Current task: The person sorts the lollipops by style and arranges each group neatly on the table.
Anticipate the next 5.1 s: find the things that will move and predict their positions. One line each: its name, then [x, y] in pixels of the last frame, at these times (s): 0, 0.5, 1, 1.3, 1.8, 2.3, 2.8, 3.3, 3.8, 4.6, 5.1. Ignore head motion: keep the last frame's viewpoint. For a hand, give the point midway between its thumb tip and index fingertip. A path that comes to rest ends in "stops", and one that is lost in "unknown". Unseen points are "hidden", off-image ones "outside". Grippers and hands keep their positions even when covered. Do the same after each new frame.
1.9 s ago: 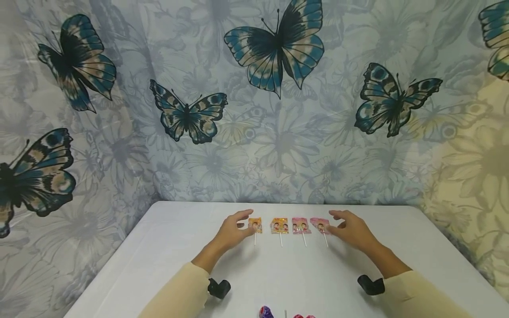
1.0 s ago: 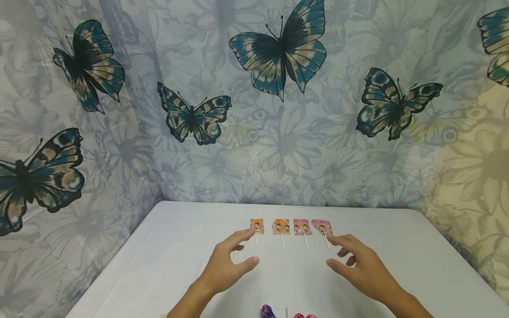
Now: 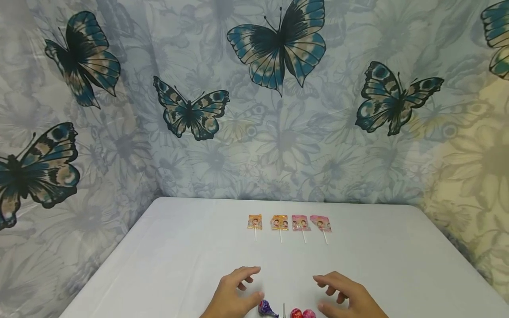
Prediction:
purple round lollipop: [264, 307] [264, 307] [263, 301] [264, 298] [265, 297] [252, 277] [245, 250] stops
purple round lollipop: hidden hidden hidden hidden hidden [319, 312] [318, 312] [318, 311] [318, 310] [316, 280] [296, 254]
left hand: [269, 282] [273, 303] [272, 302] [274, 299] [277, 298] [263, 276] [254, 250] stops
right hand: [324, 290] [320, 311] [321, 317] [322, 315] [323, 316] [323, 314] [322, 311] [322, 313] [323, 311] [322, 282] [300, 256]

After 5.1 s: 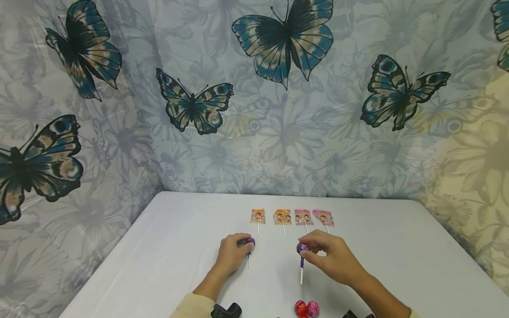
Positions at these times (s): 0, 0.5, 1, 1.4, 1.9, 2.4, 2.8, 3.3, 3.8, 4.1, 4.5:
purple round lollipop: [302, 248] [292, 242] [283, 240] [275, 241] [271, 240] [267, 243] stops
right hand: [307, 250] [297, 242] [286, 241] [279, 241] [275, 240] [272, 242] [272, 243] [274, 243] [280, 246] [289, 255] [302, 275]

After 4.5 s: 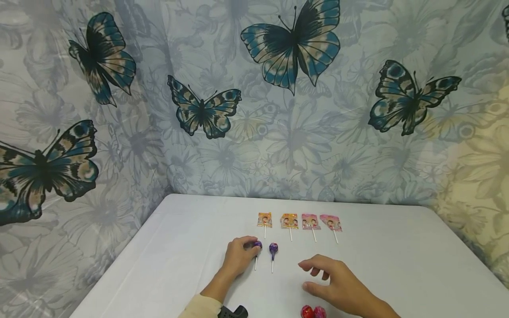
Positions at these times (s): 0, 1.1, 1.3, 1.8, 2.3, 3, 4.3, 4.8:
red round lollipop: [307, 312] [306, 309] [307, 310] [308, 310] [308, 309] [308, 291] [304, 255] [299, 246]
right hand: [308, 279] [310, 309] [311, 311] [312, 312] [313, 311] [314, 292] [309, 258] [304, 248]

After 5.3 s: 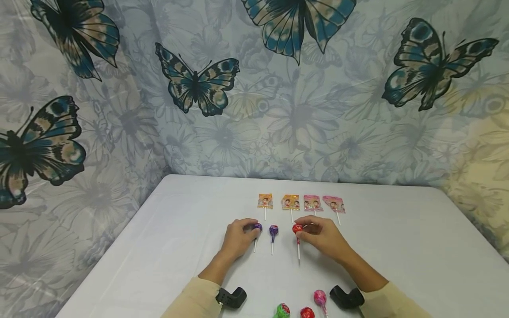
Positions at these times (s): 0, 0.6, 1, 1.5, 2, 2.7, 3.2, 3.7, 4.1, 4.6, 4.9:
right hand: [303, 230] [296, 233] [295, 234] [295, 234] [295, 234] [300, 232] [315, 237] [327, 254] [333, 272] [328, 285] [324, 291]

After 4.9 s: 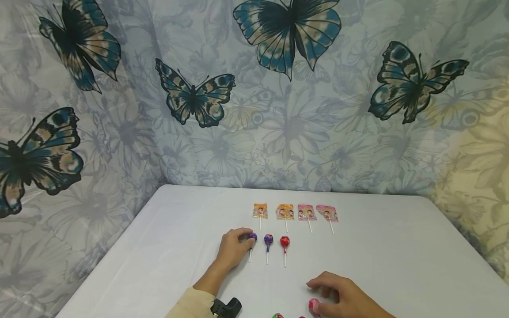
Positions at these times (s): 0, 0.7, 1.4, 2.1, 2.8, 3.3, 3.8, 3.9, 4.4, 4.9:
pink round lollipop: [314, 306] [314, 303] [317, 288] [324, 269] [316, 253] [310, 245] [307, 241] stops
right hand: [318, 297] [320, 305] [322, 290] [328, 271] [320, 255] [315, 246] [312, 241] stops

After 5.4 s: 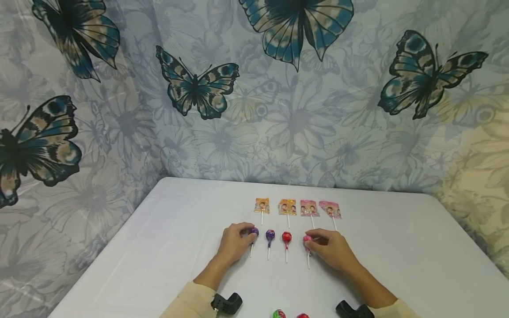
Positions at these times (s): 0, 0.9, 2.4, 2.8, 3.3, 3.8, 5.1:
right hand: [313, 241] [314, 240] [308, 238] [312, 236] [323, 241] [327, 257] [313, 312]

